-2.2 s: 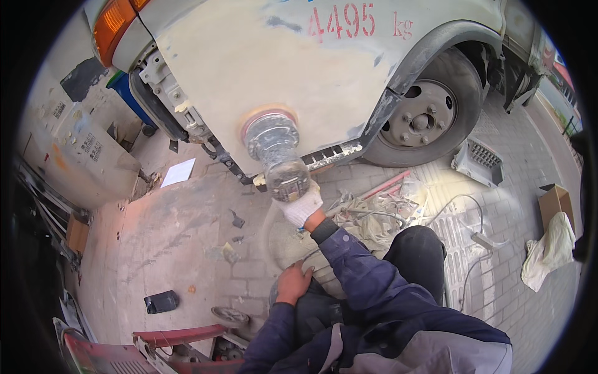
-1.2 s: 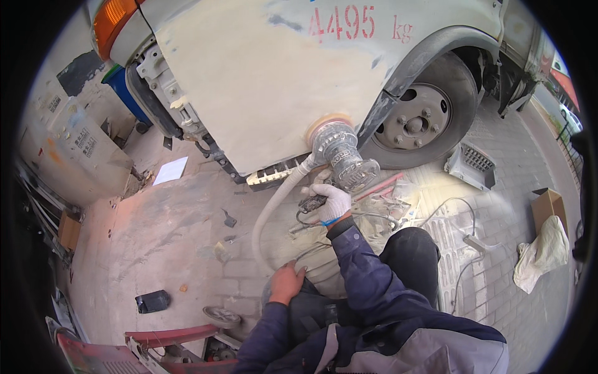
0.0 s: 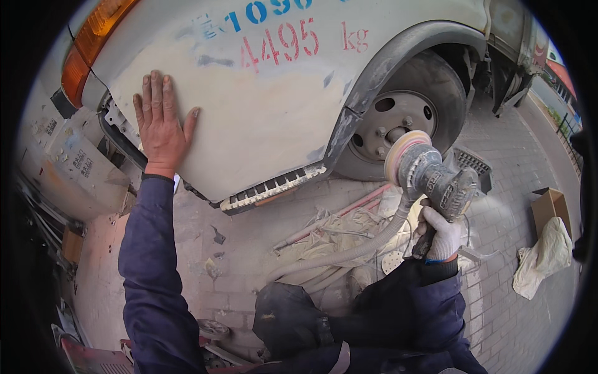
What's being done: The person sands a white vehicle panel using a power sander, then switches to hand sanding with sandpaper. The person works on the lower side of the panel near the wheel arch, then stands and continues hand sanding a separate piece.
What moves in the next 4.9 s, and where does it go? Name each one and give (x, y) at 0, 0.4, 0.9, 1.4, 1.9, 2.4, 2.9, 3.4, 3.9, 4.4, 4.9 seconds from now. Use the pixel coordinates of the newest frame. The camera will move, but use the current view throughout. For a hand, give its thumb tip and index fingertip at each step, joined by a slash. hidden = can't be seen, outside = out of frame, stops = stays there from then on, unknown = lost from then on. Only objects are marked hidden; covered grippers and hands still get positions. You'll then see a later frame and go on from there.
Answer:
dusty grey orbital power sander with hose: (432, 176) (422, 171) (421, 173) (420, 175) (413, 173) (400, 175) (347, 150) (260, 167) (224, 179) (272, 152) (272, 153)
left hand: (197, 108)/(169, 75) (286, 172)/(297, 138) (216, 70)/(202, 27) (252, 189)/(264, 163) (232, 103)/(196, 58) (240, 174)/(245, 143) (287, 212)/(249, 182) (294, 200)/(255, 185) (247, 202)/(222, 200) (307, 185)/(259, 174) (307, 188)/(253, 173)
right hand: (428, 209)/(427, 201) (424, 200)/(418, 193) (424, 206)/(418, 198) (422, 208)/(417, 200) (416, 206)/(411, 198) (403, 208)/(399, 200) (344, 193)/(348, 187) (273, 204)/(272, 184) (239, 206)/(233, 197) (287, 198)/(285, 181) (287, 198)/(286, 176)

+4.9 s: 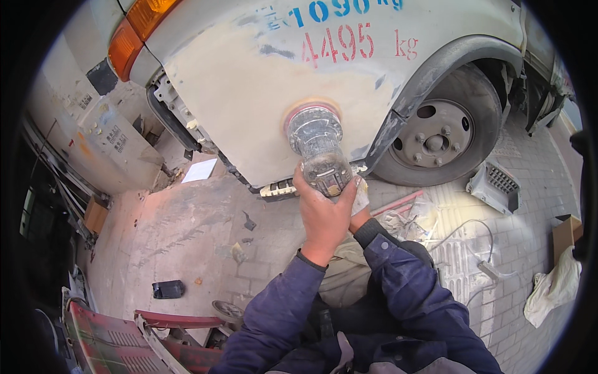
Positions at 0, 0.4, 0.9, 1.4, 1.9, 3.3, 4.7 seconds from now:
dusty grey orbital power sander with hose: (320, 147) (325, 147) (336, 140) (338, 141) (334, 144) (313, 150) (262, 155)
left hand: (351, 183)/(301, 163) (357, 183)/(307, 162) (370, 181)/(319, 154) (373, 181)/(320, 154) (368, 183)/(313, 157) (347, 185)/(296, 164) (286, 183)/(254, 173)
right hand: (328, 192)/(329, 171) (329, 196)/(333, 174) (336, 193)/(340, 171) (338, 192)/(344, 172) (341, 189)/(337, 172) (322, 187)/(319, 170) (281, 183)/(280, 170)

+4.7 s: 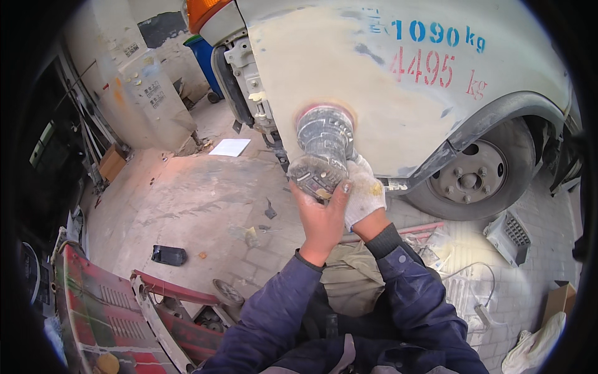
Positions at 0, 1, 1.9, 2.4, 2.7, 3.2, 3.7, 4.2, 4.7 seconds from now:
dusty grey orbital power sander with hose: (324, 148) (295, 134) (323, 141) (339, 136) (367, 137) (377, 137) (355, 143) (331, 160) (325, 173)
left hand: (345, 183)/(313, 163) (309, 162)/(280, 149) (350, 172)/(308, 152) (370, 172)/(321, 150) (399, 181)/(349, 148) (408, 182)/(358, 143) (384, 184)/(337, 153) (353, 196)/(319, 174) (347, 206)/(315, 186)
right hand: (334, 181)/(335, 167) (309, 170)/(315, 163) (329, 180)/(329, 167) (343, 181)/(343, 164) (382, 171)/(368, 158) (387, 173)/(373, 161) (364, 173)/(354, 159) (335, 193)/(336, 177) (330, 203)/(331, 189)

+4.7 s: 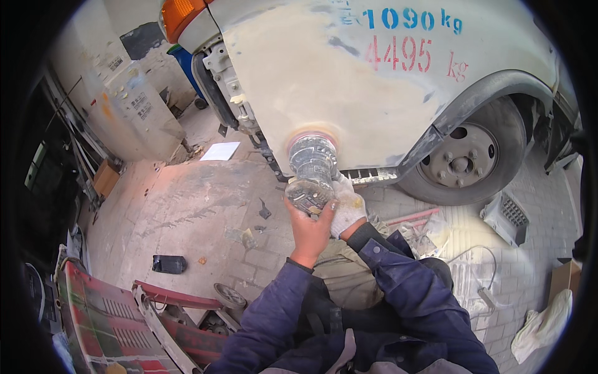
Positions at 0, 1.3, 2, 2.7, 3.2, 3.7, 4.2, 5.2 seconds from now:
dusty grey orbital power sander with hose: (312, 168) (313, 174) (344, 167) (344, 163) (402, 155) (357, 160) (381, 161) (405, 149)
left hand: (335, 199)/(302, 183) (331, 205)/(298, 190) (366, 210)/(327, 177) (366, 209)/(326, 173) (414, 202)/(395, 155) (380, 207)/(345, 164) (404, 206)/(377, 163) (423, 197)/(397, 154)
right hand: (320, 197)/(320, 184) (323, 202)/(326, 192) (352, 193)/(343, 180) (349, 198)/(335, 187) (358, 201)/(351, 189) (347, 204)/(343, 192) (360, 202)/(359, 192) (369, 203)/(369, 194)

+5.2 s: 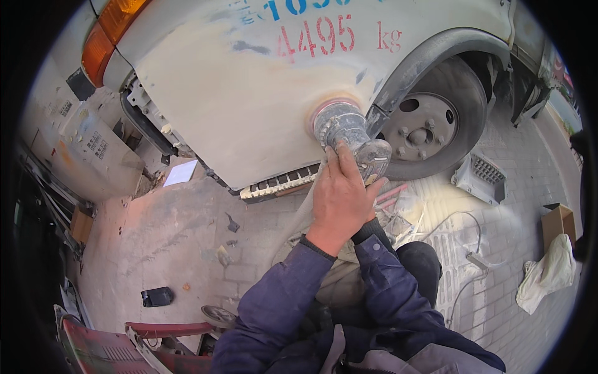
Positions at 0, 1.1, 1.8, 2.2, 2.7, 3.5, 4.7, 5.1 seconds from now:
dusty grey orbital power sander with hose: (349, 137) (457, 184) (442, 187) (442, 183) (431, 183) (427, 183) (312, 180) (300, 180)
left hand: (377, 184)/(338, 145) (339, 144)/(358, 108) (221, 200)/(235, 185) (198, 181)/(182, 158) (259, 213)/(241, 193) (256, 186)/(263, 178) (331, 221)/(314, 187) (321, 221)/(312, 189)
right hand: (325, 198)/(324, 189) (449, 223)/(447, 208) (440, 223)/(437, 209) (441, 215)/(436, 203) (436, 212)/(431, 202) (430, 214)/(426, 204) (332, 206)/(316, 197) (293, 217)/(284, 203)

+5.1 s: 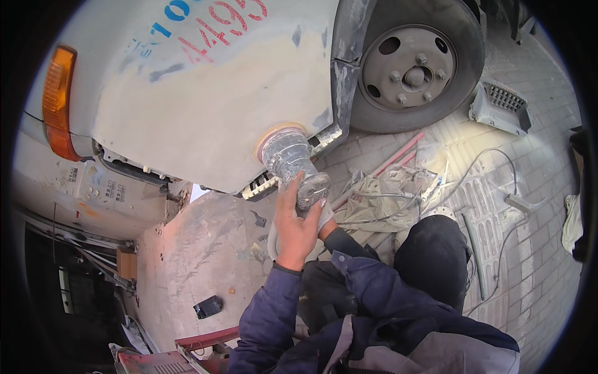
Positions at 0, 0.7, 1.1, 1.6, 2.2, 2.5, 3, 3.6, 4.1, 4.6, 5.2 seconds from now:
dusty grey orbital power sander with hose: (293, 164) (301, 162) (314, 145) (319, 132) (319, 135) (324, 96) (329, 89) (259, 168) (255, 174) (300, 152) (259, 181)
left hand: (319, 203)/(299, 173) (331, 199)/(311, 168) (342, 186)/(322, 152) (353, 175)/(328, 138) (354, 172)/(325, 131) (366, 139)/(328, 91) (373, 128)/(330, 81) (281, 212)/(245, 188) (277, 212)/(242, 194) (327, 193)/(290, 164) (280, 219)/(245, 202)
right hand: (302, 202)/(291, 190) (315, 195)/(307, 179) (321, 189)/(312, 172) (328, 182)/(319, 164) (332, 173)/(323, 154) (344, 151)/(332, 131) (352, 145)/(340, 125) (275, 199)/(267, 186) (271, 206)/(267, 186) (311, 186)/(304, 175) (273, 211)/(272, 194)

